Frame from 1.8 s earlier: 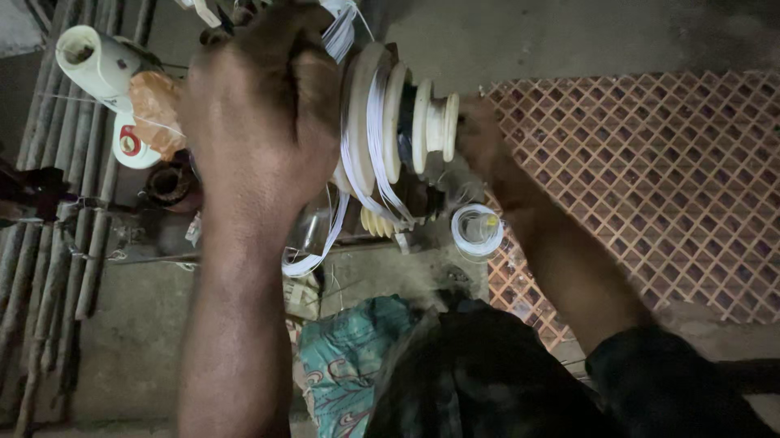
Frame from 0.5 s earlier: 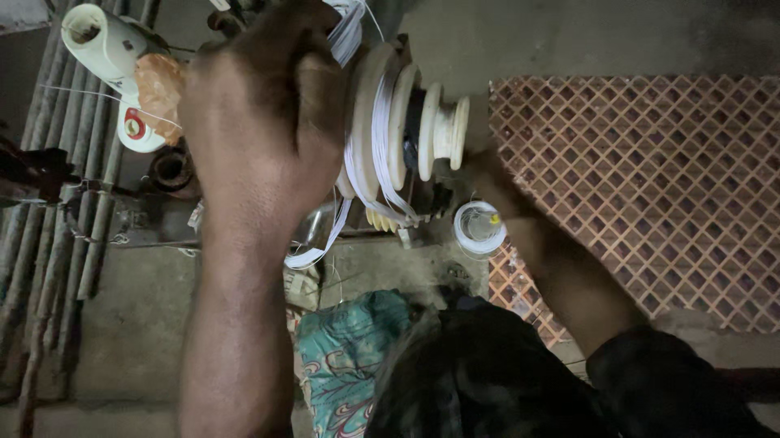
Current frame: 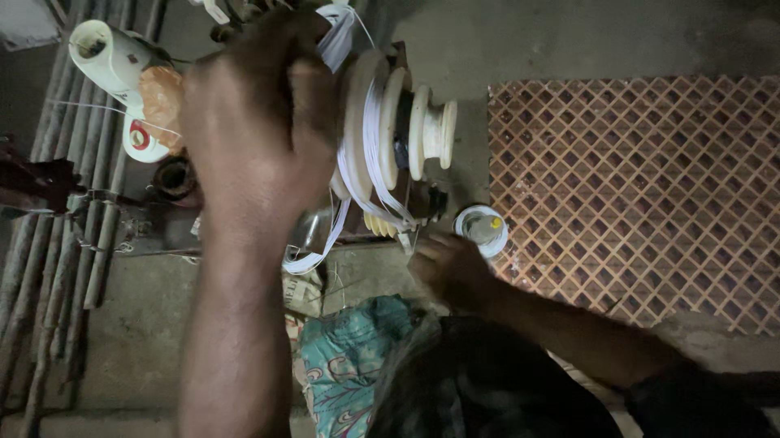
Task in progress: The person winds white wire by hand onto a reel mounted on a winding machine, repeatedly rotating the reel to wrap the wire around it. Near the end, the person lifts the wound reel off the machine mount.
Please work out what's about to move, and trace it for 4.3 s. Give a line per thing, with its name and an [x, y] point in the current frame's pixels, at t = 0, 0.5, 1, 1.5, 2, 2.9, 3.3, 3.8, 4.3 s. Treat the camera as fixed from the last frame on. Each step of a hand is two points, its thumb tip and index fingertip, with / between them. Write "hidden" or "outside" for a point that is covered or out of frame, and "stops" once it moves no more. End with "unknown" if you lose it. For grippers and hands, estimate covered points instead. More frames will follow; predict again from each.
cream stepped winding reel: [388, 128] [387, 126] [388, 128] [391, 127] [385, 128] [367, 133] [383, 127] [388, 126] [384, 121]
left hand: [287, 70]/[325, 42] [291, 56]/[323, 38] [284, 69]/[316, 48] [296, 56]/[322, 32] [289, 70]/[314, 62] [296, 55]/[321, 35] [282, 60]/[316, 40] stops
right hand: [413, 274]/[416, 262] [419, 26]/[446, 31] [422, 201]/[420, 197] [394, 230]/[411, 226] [438, 128]/[437, 115] [393, 137]/[434, 114] [430, 143]/[427, 142] [415, 268]/[421, 262] [391, 9]/[419, 7]

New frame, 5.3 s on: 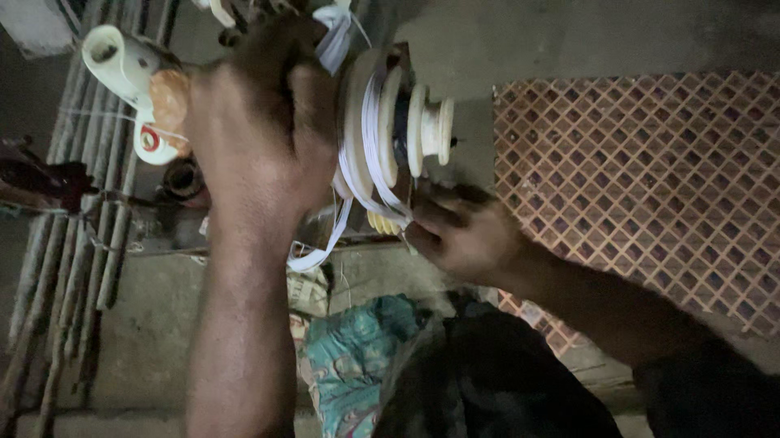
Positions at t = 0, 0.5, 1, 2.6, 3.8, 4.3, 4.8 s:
cream stepped winding reel: [390, 127] [391, 124] [392, 129] [390, 127] [367, 158] [294, 148] [286, 168]
white winding wire: [372, 156] [372, 149] [369, 159] [377, 151] [355, 219] [348, 168] [339, 180]
left hand: [295, 67]/[320, 60] [285, 68]/[322, 31] [288, 76]/[323, 37] [295, 67]/[320, 28] [318, 150]/[291, 93] [253, 123]/[203, 70] [235, 138]/[190, 95]
right hand: [417, 233]/[424, 228] [420, 73]/[436, 72] [420, 246]/[426, 244] [422, 247]/[418, 240] [461, 191]/[471, 198] [444, 203]/[454, 209] [443, 203]/[437, 206]

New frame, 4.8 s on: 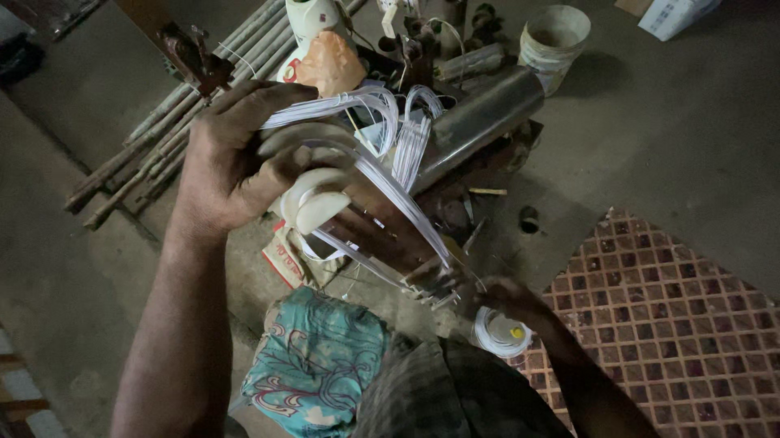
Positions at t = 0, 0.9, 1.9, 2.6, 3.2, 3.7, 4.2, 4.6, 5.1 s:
cream stepped winding reel: [329, 197] [321, 195] [306, 155] [310, 163] [294, 148] [293, 153] [278, 154] [281, 144] [279, 143]
white winding wire: [402, 204] [400, 198] [373, 161] [373, 161] [373, 161] [392, 176] [391, 163] [403, 140] [410, 143]
left hand: [302, 158]/[302, 101] [304, 160]/[305, 105] [273, 120]/[278, 84] [228, 136]/[213, 121] [361, 142]/[334, 134] [353, 159]/[338, 153] [329, 153]/[337, 158] [340, 144]/[338, 144] [337, 141]/[343, 140]
right hand: [474, 284]/[469, 281] [433, 199]/[440, 163] [362, 113]/[367, 71] [313, 81]/[301, 93] [305, 80]/[300, 81] [318, 82]/[310, 85] [425, 72]/[419, 56] [502, 194]/[501, 198] [458, 231]/[464, 228]

